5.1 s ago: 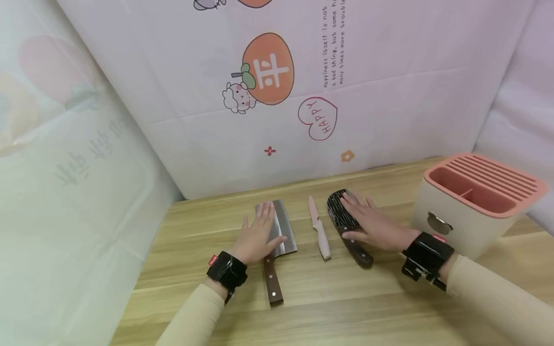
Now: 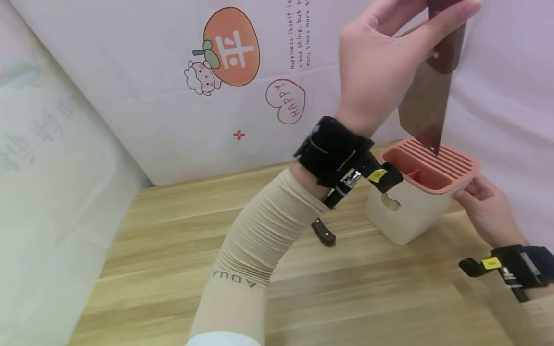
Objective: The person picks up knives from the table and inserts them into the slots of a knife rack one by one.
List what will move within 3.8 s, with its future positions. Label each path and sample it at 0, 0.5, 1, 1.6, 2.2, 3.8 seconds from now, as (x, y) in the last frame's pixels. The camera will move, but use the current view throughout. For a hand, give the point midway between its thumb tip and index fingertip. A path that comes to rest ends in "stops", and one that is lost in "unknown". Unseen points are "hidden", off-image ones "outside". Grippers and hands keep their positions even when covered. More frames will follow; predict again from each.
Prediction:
steel cleaver with brown wooden handle: (435, 75) (475, 91) (477, 85) (472, 123) (459, 151) (454, 147)
left hand: (456, 12) (513, 28) (522, 10) (502, 76) (477, 126) (306, 241)

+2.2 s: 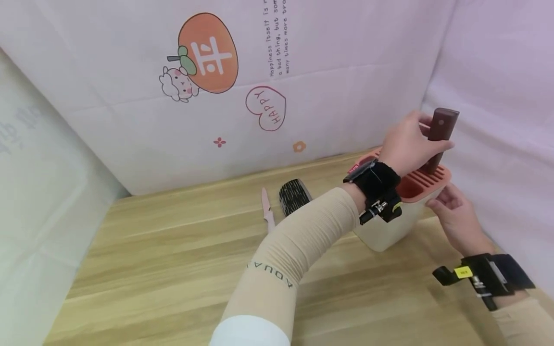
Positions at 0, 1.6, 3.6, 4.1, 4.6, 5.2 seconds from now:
small pink paring knife: (268, 213) (268, 213) (262, 193) (271, 168) (321, 132) (363, 160)
left hand: (450, 134) (286, 251) (285, 211) (288, 169) (320, 131) (363, 141)

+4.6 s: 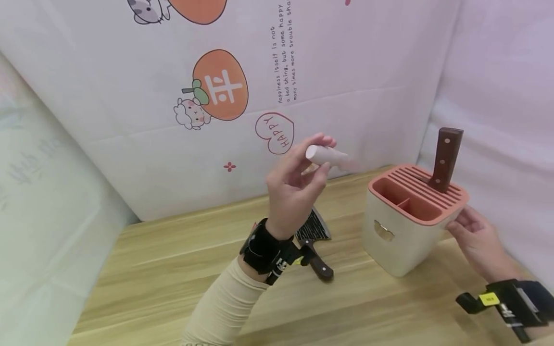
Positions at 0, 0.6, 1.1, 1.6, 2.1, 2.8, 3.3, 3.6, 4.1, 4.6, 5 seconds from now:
small pink paring knife: (338, 159) (377, 182) (381, 184) (379, 175) (379, 174) (401, 193) stops
black patterned cleaver with dark curved handle: (313, 235) (313, 235) (313, 235) (313, 235) (313, 235) (313, 235) (313, 235) (313, 235) (310, 232) (310, 233) (315, 219)
left hand: (333, 154) (376, 163) (385, 163) (390, 169) (387, 167) (367, 186) (348, 254) (336, 269) (332, 266) (330, 266) (339, 249)

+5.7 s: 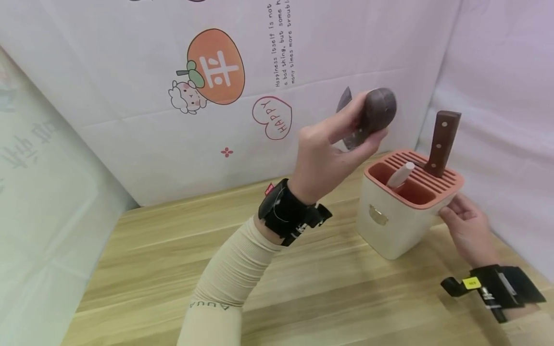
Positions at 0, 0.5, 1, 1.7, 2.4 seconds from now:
black patterned cleaver with dark curved handle: (359, 120) (414, 128) (435, 131) (442, 153) (433, 171)
left hand: (384, 117) (431, 94) (452, 88) (457, 111) (438, 133)

